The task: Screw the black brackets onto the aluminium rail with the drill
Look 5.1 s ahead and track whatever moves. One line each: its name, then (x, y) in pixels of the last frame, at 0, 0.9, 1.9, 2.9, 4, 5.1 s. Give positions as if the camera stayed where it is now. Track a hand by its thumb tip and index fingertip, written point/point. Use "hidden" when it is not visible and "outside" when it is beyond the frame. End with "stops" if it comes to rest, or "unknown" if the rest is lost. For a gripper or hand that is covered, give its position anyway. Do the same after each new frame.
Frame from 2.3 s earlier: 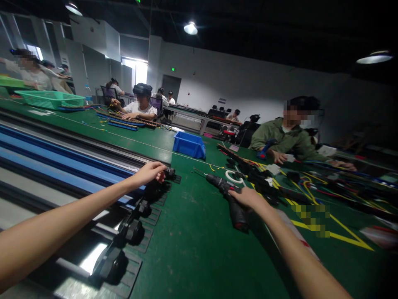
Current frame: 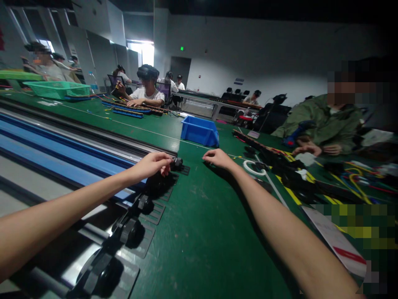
silver rail with black bracket: (16, 202) (16, 202) outside (11, 192) (19, 187) (33, 183)
dark rail with black bracket: (92, 138) (91, 138) (73, 134) (82, 139) (80, 131) (83, 132)
left hand: (174, 161)/(176, 162) (171, 155)/(172, 157) (143, 146)/(146, 146) (146, 149)/(150, 149) stops
right hand: (205, 158)/(204, 159) (205, 158)/(206, 161) outside/(53, 286) outside/(77, 282) outside/(68, 282) (185, 182)/(192, 170)

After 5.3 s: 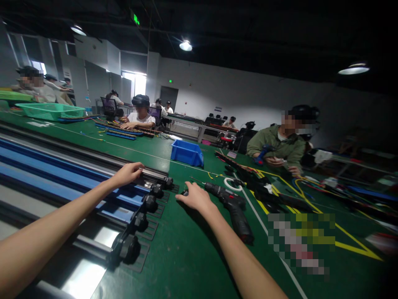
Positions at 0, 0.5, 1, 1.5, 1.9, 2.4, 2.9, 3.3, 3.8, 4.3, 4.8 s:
black plastic bracket: (185, 194) (196, 187) (213, 176) (213, 178) (212, 177) (213, 177) (213, 177) (215, 178) (225, 170) (191, 190) hidden
right hand: (178, 197)/(186, 186) (195, 177)/(196, 177) (213, 169)/(216, 165) (213, 173)/(213, 169) (212, 173)/(211, 169) (214, 174)/(212, 169) (214, 174)/(212, 169) (215, 174)/(214, 172) (222, 166)/(222, 164) (188, 190)/(186, 186) (175, 196)/(173, 192)

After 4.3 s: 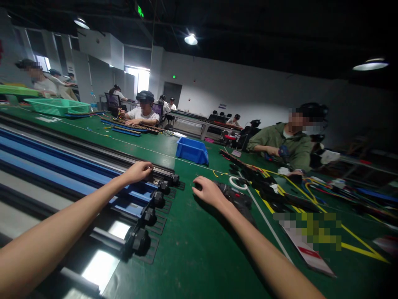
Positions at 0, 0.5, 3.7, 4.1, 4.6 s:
black plastic bracket: (198, 188) hidden (207, 195) stops
dark grey aluminium rail: (16, 226) (16, 226) (67, 130) (142, 146) (137, 151)
left hand: (151, 170)/(154, 171) (150, 169)/(152, 172) (42, 114)/(25, 114) (130, 137)/(123, 137) (127, 143)/(118, 141)
right hand: (195, 188)/(193, 184) (185, 193)/(182, 189) (171, 198)/(173, 169) (195, 167)/(196, 152) (183, 167)/(185, 155)

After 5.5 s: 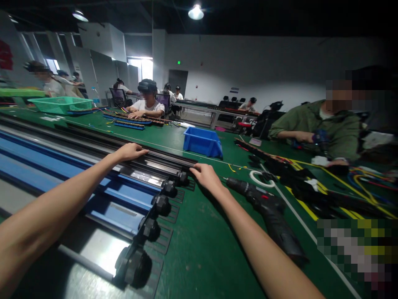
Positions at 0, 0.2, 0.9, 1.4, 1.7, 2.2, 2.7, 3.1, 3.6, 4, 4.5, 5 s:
dark grey aluminium rail: (124, 147) (126, 147) (123, 148) (122, 148) (123, 148) (123, 148) (122, 148) (122, 150) (115, 146) stops
silver rail with black bracket: (59, 233) (59, 233) (59, 233) (59, 233) (59, 233) (59, 233) (59, 233) (59, 233) (59, 233) (59, 233) (59, 230) (56, 225)
blue rail with black bracket: (44, 181) (44, 181) (44, 181) (44, 181) (44, 181) (44, 181) (44, 181) (44, 181) (44, 181) (44, 181) (44, 181) (35, 178)
left hand: (149, 151)/(142, 156) (148, 151)/(140, 155) (142, 149)/(135, 153) (142, 149)/(135, 154) (143, 150)/(135, 154) (143, 149)/(134, 155) (143, 150)/(135, 155) (142, 150)/(134, 156) (138, 148)/(129, 153) stops
right hand: (192, 169)/(191, 170) (192, 170)/(190, 174) (192, 173)/(189, 168) (183, 176)/(186, 181) (183, 180)/(184, 182) (181, 184)/(179, 180) (181, 186)/(176, 180) (192, 174)/(192, 170) (191, 176)/(192, 167) (148, 206)/(150, 186) (83, 294)/(94, 246) (88, 288)/(92, 252)

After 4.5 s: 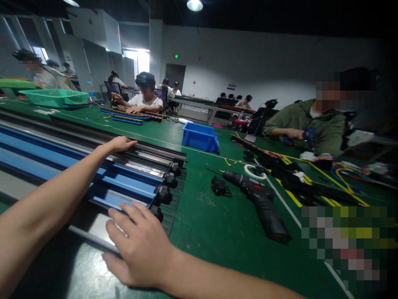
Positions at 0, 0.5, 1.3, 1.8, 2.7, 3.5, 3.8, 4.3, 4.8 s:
dark grey aluminium rail: (115, 140) (115, 141) (114, 140) (113, 142) (106, 143) (100, 144) (98, 143) (102, 143) (102, 143)
silver rail with black bracket: (70, 216) (67, 212) (67, 211) (56, 215) outside outside outside outside (44, 260)
blue rail with black bracket: (44, 169) (41, 169) (43, 168) (35, 171) (12, 177) outside outside outside (70, 221)
blue rail with black bracket: (62, 159) (60, 159) (62, 158) (54, 160) (35, 163) (14, 170) (13, 170) (25, 169) (86, 190)
silver rail with black bracket: (77, 150) (76, 151) (77, 150) (74, 152) (67, 154) (59, 157) (57, 156) (58, 155) (64, 158)
dark rail with black bracket: (90, 145) (88, 145) (89, 144) (87, 146) (83, 149) (77, 151) stops
left hand: (138, 143)/(132, 148) (137, 143)/(132, 148) (137, 143)/(132, 146) (135, 144)/(132, 147) (131, 146)/(127, 149) (126, 149)/(123, 153) stops
right hand: (102, 264)/(108, 227) (106, 259)/(106, 232) (99, 264)/(109, 232) (90, 275)/(104, 245) outside/(91, 272) outside outside/(77, 296) outside/(78, 294) outside

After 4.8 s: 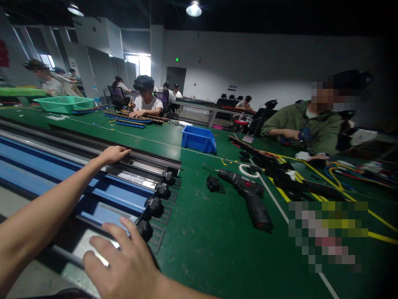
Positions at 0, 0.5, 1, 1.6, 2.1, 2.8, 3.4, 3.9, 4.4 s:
black plastic bracket: (215, 184) (215, 184) (203, 178) (186, 170) stops
dark grey aluminium rail: (110, 146) (111, 146) (116, 146) (120, 146) (119, 149) (120, 149) hidden hidden hidden
left hand: (131, 151)/(128, 153) (133, 151)/(128, 155) (139, 149)/(133, 154) (142, 153)/(139, 157) stops
right hand: outside/(88, 258) (193, 217)/(188, 212) (200, 181)/(201, 172) (189, 174)/(186, 165) (189, 176)/(186, 166) (190, 178)/(185, 167) (189, 178)/(185, 166) (190, 178)/(185, 165) (190, 175)/(188, 166)

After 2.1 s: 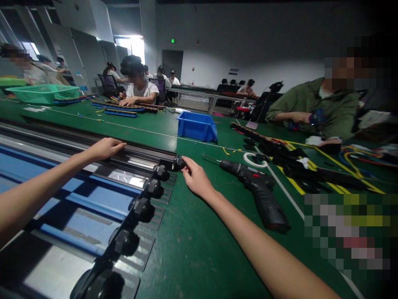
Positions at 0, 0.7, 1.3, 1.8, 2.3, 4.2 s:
right hand: (185, 170)/(180, 157) (186, 171)/(180, 158) (185, 172)/(179, 157) (185, 171)/(179, 157) (185, 169)/(183, 158) (189, 159)/(188, 150)

